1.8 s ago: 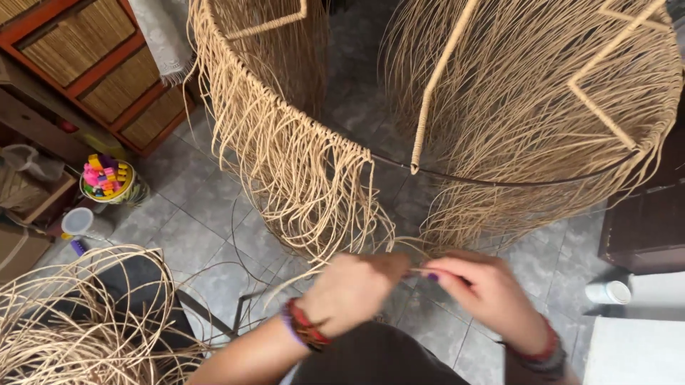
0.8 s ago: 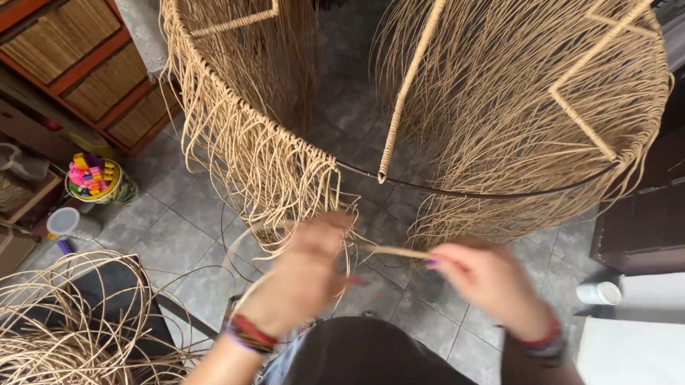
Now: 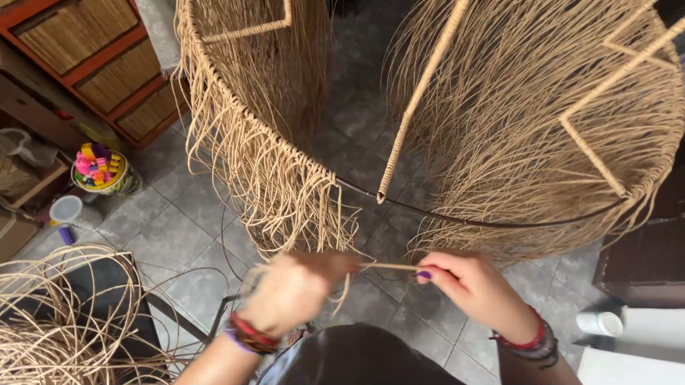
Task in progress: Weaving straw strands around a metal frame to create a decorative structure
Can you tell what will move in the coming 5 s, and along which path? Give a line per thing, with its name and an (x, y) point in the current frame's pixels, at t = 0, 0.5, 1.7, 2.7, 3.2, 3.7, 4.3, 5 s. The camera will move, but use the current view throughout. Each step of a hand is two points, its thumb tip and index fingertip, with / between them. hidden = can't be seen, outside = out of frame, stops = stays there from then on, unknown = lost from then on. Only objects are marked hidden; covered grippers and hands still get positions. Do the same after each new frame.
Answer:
tan straw strand: (385, 266) (364, 239) (380, 220) (385, 216) (382, 236) (377, 221) (377, 234) (382, 228)
left hand: (333, 274)/(353, 264) (284, 239)/(303, 232) (371, 239)/(371, 243) (350, 225)/(360, 222) (289, 191)/(291, 199) (265, 184)/(266, 180) (338, 217)/(355, 204) (343, 205)/(361, 190)
right hand: (426, 272)/(419, 283) (431, 255)/(432, 262) (378, 232)/(390, 200) (390, 250)/(384, 246) (392, 253)/(381, 255) (389, 252)/(380, 255) (372, 251)/(364, 257) (378, 252)/(373, 261)

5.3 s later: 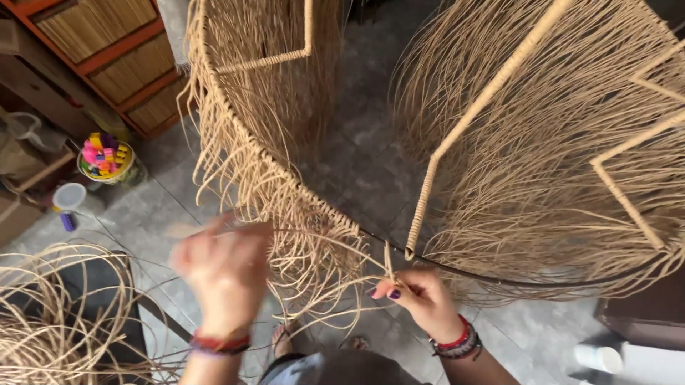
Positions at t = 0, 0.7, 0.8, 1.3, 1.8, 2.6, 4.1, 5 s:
tan straw strand: (385, 262) (387, 276) (380, 272) (371, 246) (360, 260) (365, 262) hidden hidden
left hand: (253, 245)/(262, 255) (388, 275)/(402, 255) (377, 257)/(386, 253) (359, 210)/(375, 228) (307, 154)/(316, 202) (334, 288)/(337, 321) (331, 366)/(328, 314) outside
right hand: (387, 285)/(379, 295) (391, 291)/(376, 295) (386, 289)/(379, 276) (378, 282)/(367, 287) (363, 288)/(365, 320) (364, 312)/(366, 295) (430, 322)/(438, 278) outside

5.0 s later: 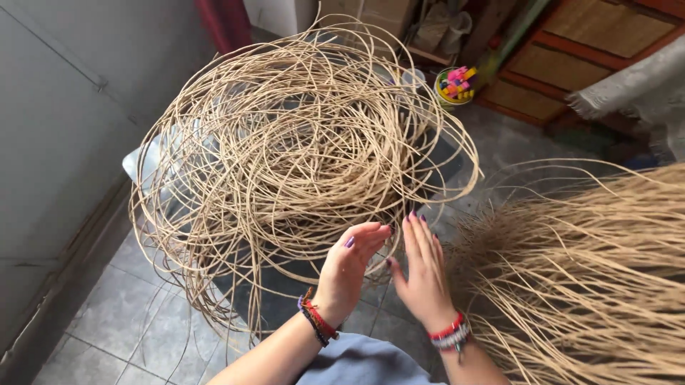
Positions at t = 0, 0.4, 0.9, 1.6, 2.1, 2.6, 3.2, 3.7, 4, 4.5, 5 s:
tan straw strand: hidden hidden (386, 220) (462, 284) (513, 315) (584, 383) outside outside outside outside outside
left hand: (355, 244)/(377, 227) (339, 210)/(364, 194) (394, 243)/(412, 254) (457, 237)/(469, 240) outside outside outside outside outside outside outside
right hand: (392, 261)/(406, 222) (380, 227)/(396, 199) (392, 216)/(389, 195) (510, 366)/(499, 355) (549, 371)/(528, 355) outside outside outside outside outside outside

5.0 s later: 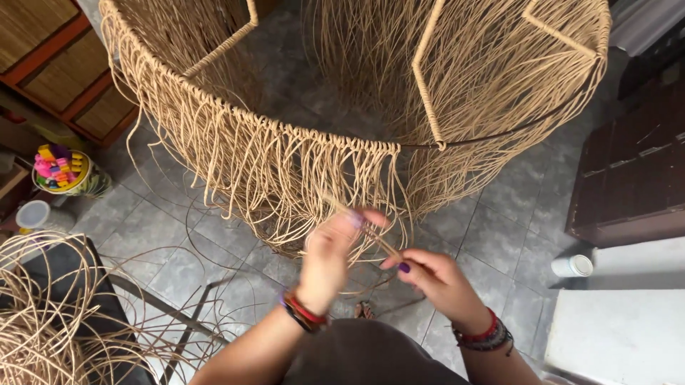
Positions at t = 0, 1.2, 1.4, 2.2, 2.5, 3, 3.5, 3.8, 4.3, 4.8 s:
tan straw strand: (383, 244) (405, 267) (388, 247) (388, 276) (374, 264) (379, 269) (429, 213) (398, 113) (423, 166) (434, 164)
left hand: (357, 219)/(380, 224) (382, 275)/(391, 260) (299, 250)/(314, 250) (390, 291)/(392, 251) (334, 266)/(331, 272) (354, 268)/(352, 274) (399, 229)/(402, 205) (417, 207)/(420, 182) (422, 189)/(426, 204) (450, 204)/(447, 204)
right hand: (403, 266)/(385, 269) (420, 266)/(418, 275) (464, 256)/(458, 267) (390, 274)/(395, 283) (419, 268)/(420, 276) (407, 273)/(403, 280) (470, 205)/(450, 204) (444, 125)/(433, 112) (439, 182)/(447, 143) (456, 207)/(435, 198)

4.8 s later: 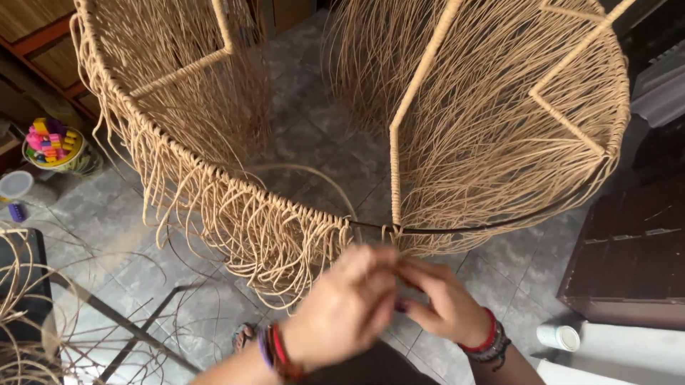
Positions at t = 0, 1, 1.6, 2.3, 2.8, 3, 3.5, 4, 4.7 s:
tan straw strand: (390, 237) (381, 243) (367, 239) (358, 254) (354, 247) (353, 244) (347, 263) (327, 243) (326, 249)
left hand: (393, 294)/(391, 292) (245, 240)/(245, 248) (205, 225)/(203, 221) (316, 250)/(337, 228) (303, 247)/(319, 234) (206, 245)/(210, 239) (328, 267)/(356, 251) (304, 156)/(294, 202) (287, 194)/(301, 228)
right hand: (404, 294)/(389, 272) (388, 261)/(382, 271) (374, 264)/(369, 258) (352, 263)/(346, 269) (357, 265)/(347, 274) (361, 267)/(346, 272) (364, 265)/(355, 248) (341, 266)/(334, 265) (340, 288)/(329, 289)

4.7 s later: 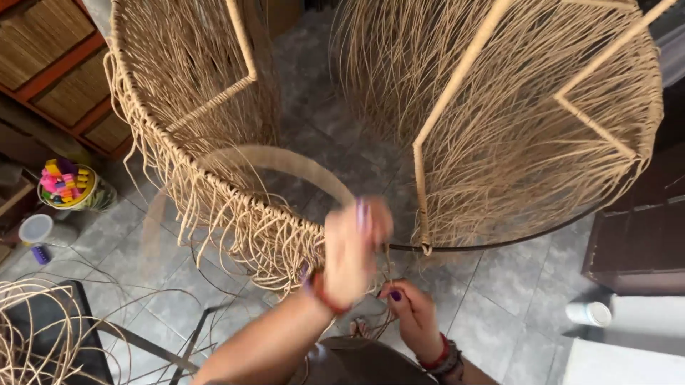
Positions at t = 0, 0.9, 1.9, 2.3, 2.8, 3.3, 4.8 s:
tan straw strand: (385, 262) (363, 261) hidden hidden hidden hidden hidden
tan straw strand: hidden hidden hidden hidden (71, 383) outside outside
left hand: (363, 219)/(373, 249) (381, 302)/(383, 304) outside/(176, 377) outside outside outside outside
right hand: (394, 295)/(381, 298) (373, 246)/(386, 251) outside outside (70, 375)/(68, 372) outside outside

